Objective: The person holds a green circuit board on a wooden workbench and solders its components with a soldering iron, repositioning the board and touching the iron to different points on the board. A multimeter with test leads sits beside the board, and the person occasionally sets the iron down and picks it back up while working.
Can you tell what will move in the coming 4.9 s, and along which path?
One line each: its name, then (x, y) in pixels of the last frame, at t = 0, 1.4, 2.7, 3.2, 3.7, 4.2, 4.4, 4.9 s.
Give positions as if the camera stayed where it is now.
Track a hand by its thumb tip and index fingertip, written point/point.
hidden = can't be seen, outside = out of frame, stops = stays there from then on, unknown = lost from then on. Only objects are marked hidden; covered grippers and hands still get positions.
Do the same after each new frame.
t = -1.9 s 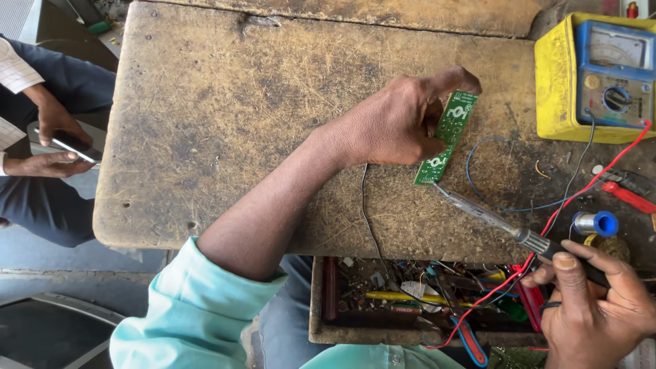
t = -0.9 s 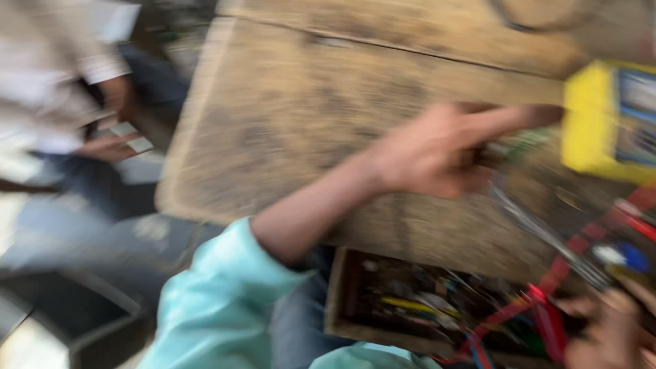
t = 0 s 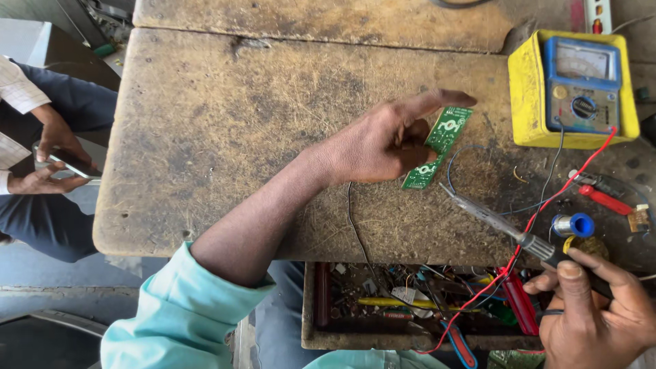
green circuit board: (440, 147) (431, 144) (438, 145) (439, 147) (439, 149) (408, 152) (415, 144) (438, 137)
soldering iron: (527, 240) (502, 244) (506, 244) (506, 237) (503, 236) (484, 250) (533, 260) (544, 236)
left hand: (425, 156)/(474, 95) (418, 156)/(456, 93) (426, 157)/(469, 97) (426, 160)/(466, 101) (426, 158)/(472, 103) (404, 157)/(428, 95) (395, 170)/(424, 128) (423, 152)/(464, 86)
right hand: (564, 264)/(568, 267) (534, 267)/(547, 262) (541, 265)/(550, 261) (540, 252)/(543, 247) (534, 245)/(531, 244) (517, 269)/(508, 258) (573, 292)/(571, 279) (595, 273)/(593, 271)

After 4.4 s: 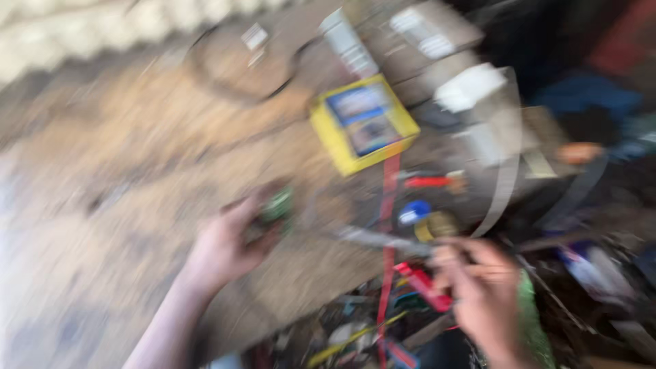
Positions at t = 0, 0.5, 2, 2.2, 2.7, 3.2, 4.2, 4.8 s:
green circuit board: (277, 208) (280, 199) (277, 197) (277, 198) (277, 197) (276, 197) (275, 194) (276, 191)
soldering iron: (412, 246) (422, 220) (377, 235) (377, 235) (378, 236) (384, 234) (377, 234) (390, 227)
left hand: (274, 234)/(275, 194) (279, 213)/(274, 159) (276, 209)/(265, 154) (274, 210)/(264, 154) (274, 208)/(262, 154) (274, 209)/(262, 153) (275, 205)/(261, 151) (274, 203)/(262, 151)
right hand: (446, 256)/(443, 246) (462, 230)/(462, 229) (402, 235)/(405, 233) (401, 235)/(404, 231) (402, 239)/(404, 234) (410, 236)/(413, 235) (402, 234)/(403, 233) (419, 227)/(421, 227)

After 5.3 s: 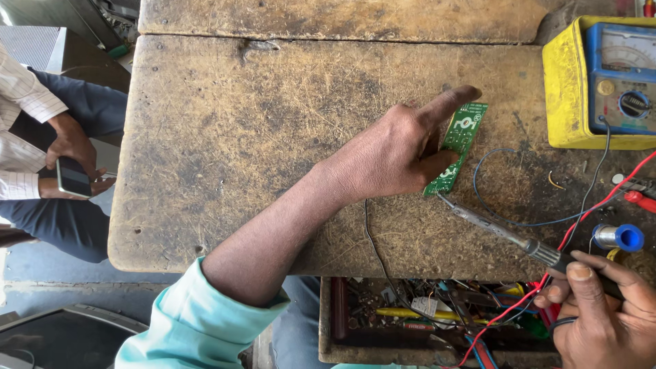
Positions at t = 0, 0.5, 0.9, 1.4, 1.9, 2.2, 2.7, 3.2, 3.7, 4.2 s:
right hand: (574, 268)/(575, 262) (575, 265)/(573, 262) (567, 272)/(573, 263) (565, 277)/(572, 265) (590, 278)/(588, 275) (577, 275)/(575, 275) stops

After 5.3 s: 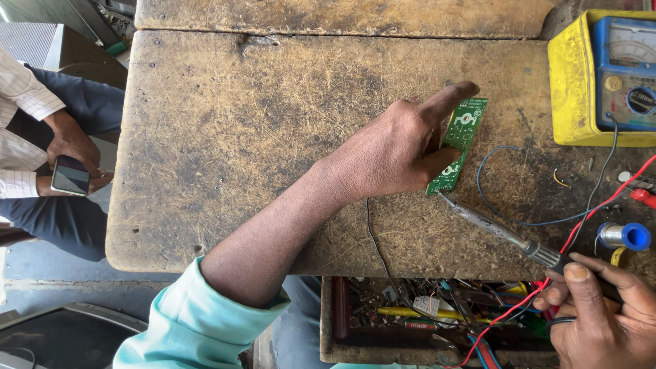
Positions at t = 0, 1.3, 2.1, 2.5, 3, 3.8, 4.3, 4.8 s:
right hand: (575, 270)/(574, 271) (576, 269)/(576, 271) (578, 266)/(577, 268) (573, 275)/(580, 270) (572, 285)/(584, 284) (578, 281)/(586, 271) stops

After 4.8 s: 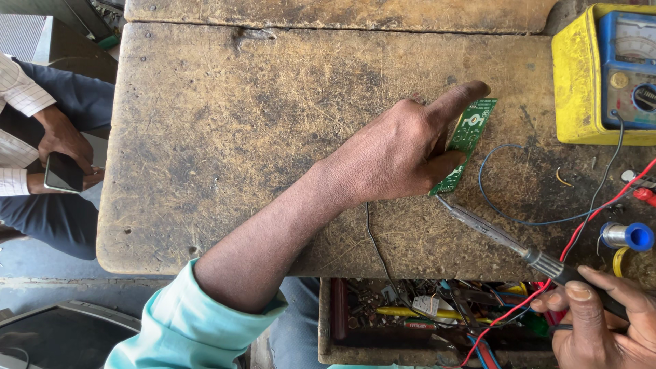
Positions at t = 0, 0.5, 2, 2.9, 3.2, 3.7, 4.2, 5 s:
green circuit board: (465, 146) (464, 145) (468, 146) (476, 143) (477, 146) (477, 145) (480, 147) (481, 149)
soldering iron: (531, 255) (531, 255) (537, 253) (611, 264) (577, 267) (568, 255) (560, 258) (551, 266)
left hand: (453, 161)/(484, 79) (453, 161)/(485, 78) (454, 159)/(487, 78) (470, 152)/(505, 71) (461, 156)/(504, 80) (462, 156)/(506, 78) (461, 159)/(512, 82) (465, 164)/(518, 83)
right hand: (578, 286)/(587, 275) (575, 289)/(586, 278) (591, 270)/(584, 269) (640, 291)/(591, 296) (645, 309)/(642, 299) (617, 288)/(622, 281) (606, 299)/(627, 282) (578, 306)/(609, 302)

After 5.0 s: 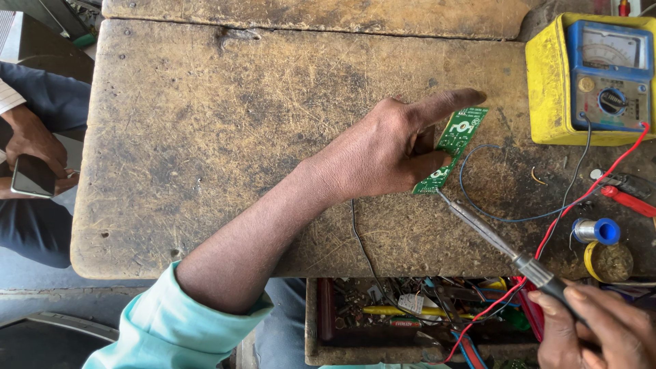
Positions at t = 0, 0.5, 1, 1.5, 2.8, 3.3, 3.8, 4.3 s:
right hand: (545, 298)/(571, 293) (536, 308)/(568, 296) (571, 292)/(581, 291) (575, 280)/(571, 272) (571, 283)/(574, 274) (556, 294)/(565, 285) (552, 299)/(578, 290) (542, 300)/(574, 301)

